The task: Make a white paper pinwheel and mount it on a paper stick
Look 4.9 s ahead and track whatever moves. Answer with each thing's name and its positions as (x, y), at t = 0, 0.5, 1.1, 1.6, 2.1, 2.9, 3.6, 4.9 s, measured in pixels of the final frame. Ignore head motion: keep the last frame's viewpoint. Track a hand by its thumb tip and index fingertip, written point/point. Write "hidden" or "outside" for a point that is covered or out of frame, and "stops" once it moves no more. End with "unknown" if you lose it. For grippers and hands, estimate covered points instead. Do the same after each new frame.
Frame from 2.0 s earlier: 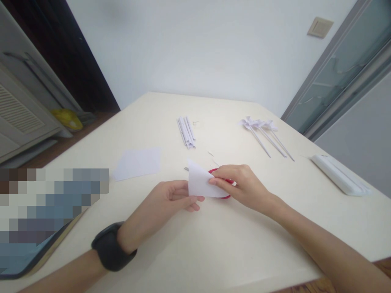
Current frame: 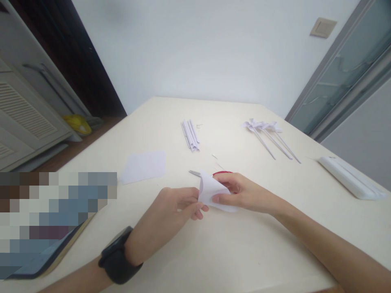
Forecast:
creased white paper square: (212, 192) (212, 190) (216, 197) (213, 195) (211, 189) (213, 192) (221, 207) (207, 182)
left hand: (197, 203)/(207, 208) (198, 203)/(207, 208) (199, 206)/(204, 215) (196, 204)/(203, 212) (199, 196)/(202, 188) (208, 205)/(209, 208) (210, 222)/(214, 228) (197, 195)/(195, 197)
right hand: (216, 199)/(211, 198) (215, 199)/(218, 195) (216, 190)/(228, 191) (216, 182)/(224, 195) (220, 178)/(230, 193) (218, 183)/(216, 186) (217, 183)/(226, 191) (218, 181)/(221, 195)

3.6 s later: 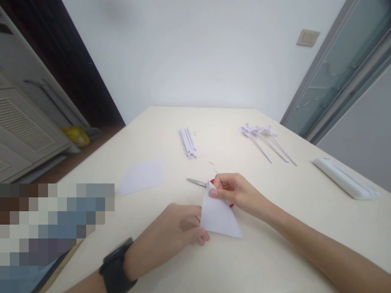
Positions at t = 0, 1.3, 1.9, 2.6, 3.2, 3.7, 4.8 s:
creased white paper square: (217, 215) (202, 190) (197, 181) (172, 224) (192, 190) (195, 200) (187, 227)
left hand: (206, 231)/(211, 236) (193, 203)/(191, 205) (191, 193)/(189, 193) (189, 192)/(189, 201) (198, 206)/(205, 190) (194, 195)/(200, 182) (188, 188)/(191, 193)
right hand: (212, 190)/(222, 198) (213, 189)/(217, 202) (213, 187)/(220, 197) (211, 199)/(198, 207) (206, 204)/(217, 205) (207, 198)/(213, 205) (207, 225)/(222, 229)

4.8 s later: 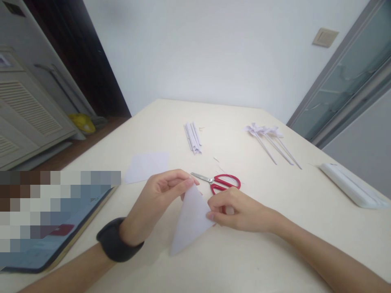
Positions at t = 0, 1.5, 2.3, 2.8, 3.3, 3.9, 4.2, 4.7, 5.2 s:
creased white paper square: (193, 219) (183, 187) (181, 187) (181, 187) (182, 189) stops
red-handled scissors: (217, 182) (221, 176) (223, 186) (218, 188) (215, 199) (214, 198) stops
left hand: (195, 181)/(198, 186) (193, 183)/(196, 178) (192, 180)/(195, 170) stops
right hand: (212, 219)/(226, 224) (227, 186)/(227, 180) (222, 201)/(224, 196) (226, 207)/(206, 193) (212, 207)/(204, 216) (211, 204)/(207, 218) (211, 203)/(210, 219) (211, 205)/(213, 221) (211, 203)/(218, 221)

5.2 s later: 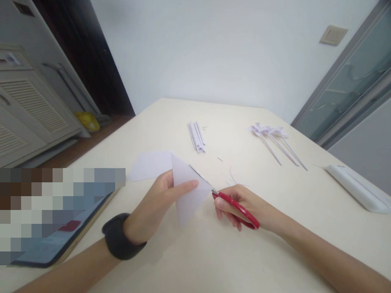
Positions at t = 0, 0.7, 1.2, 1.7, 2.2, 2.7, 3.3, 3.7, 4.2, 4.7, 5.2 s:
creased white paper square: (188, 190) (191, 196) (193, 204) (193, 203) (193, 202) (194, 199) (195, 204) (194, 208) (193, 207) (203, 225) (200, 250)
red-handled scissors: (221, 195) (226, 198) (226, 201) (224, 199) (224, 198) (224, 196) (224, 198) (224, 199) (222, 200) (228, 179) (228, 189)
left hand: (199, 180)/(203, 169) (195, 177)/(200, 164) (199, 181)/(205, 173) (199, 181)/(205, 173) (200, 179)/(205, 171) (194, 169)/(202, 165) (196, 172)/(204, 169) (194, 172)/(204, 168) (195, 172)/(204, 167) (204, 184)/(200, 199) (212, 203)/(209, 221)
right hand: (216, 203)/(223, 221) (220, 209)/(239, 218) (217, 214)/(233, 217) (217, 209)/(237, 223) (216, 209)/(237, 223) (217, 208)/(236, 216) (217, 207)/(238, 222) (219, 205)/(239, 229) (216, 206)/(237, 229) (221, 192)/(222, 197) (218, 210)/(222, 209)

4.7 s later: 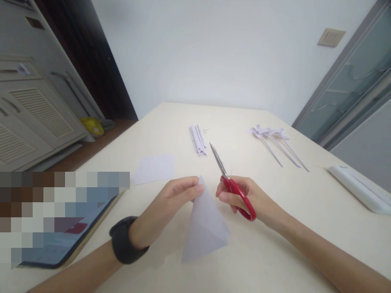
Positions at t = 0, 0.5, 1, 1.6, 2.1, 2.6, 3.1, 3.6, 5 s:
creased white paper square: (205, 226) (202, 252) (197, 239) (201, 235) (204, 240) (205, 239) (202, 234) stops
red-handled scissors: (229, 181) (228, 191) (232, 179) (223, 209) (223, 208) (225, 199) (227, 189) (220, 206) (222, 205)
left hand: (205, 187)/(202, 201) (213, 205)/(211, 223) (207, 192)/(198, 210) (203, 191)/(198, 210) (205, 191)/(202, 211) (205, 189)/(203, 210) (202, 187)/(193, 205) (202, 189)/(195, 206) (201, 186)/(200, 202)
right hand: (222, 194)/(223, 199) (220, 212)/(223, 211) (226, 187)/(229, 199) (218, 216)/(222, 229) (215, 219)/(230, 227) unknown

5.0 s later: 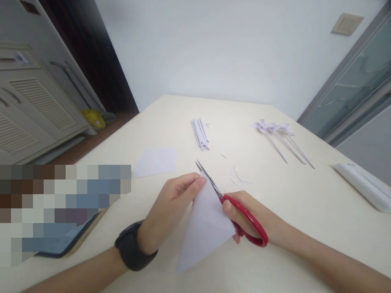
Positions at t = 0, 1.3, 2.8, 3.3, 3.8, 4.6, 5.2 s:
creased white paper square: (205, 226) (196, 219) (213, 182) (213, 181) (212, 183) (214, 184) (201, 187)
red-handled scissors: (226, 200) (221, 186) stops
left hand: (205, 180)/(203, 196) (205, 176)/(209, 191) (170, 176)/(165, 159) (159, 169)/(153, 156) (205, 204)/(206, 174) (209, 191)/(204, 169) (205, 188)/(205, 180)
right hand: (220, 204)/(231, 231) (223, 193)/(218, 203) (226, 177)/(232, 192) (227, 175)/(234, 191) (223, 180)/(231, 194) (222, 185)/(218, 200) (222, 184)/(222, 189)

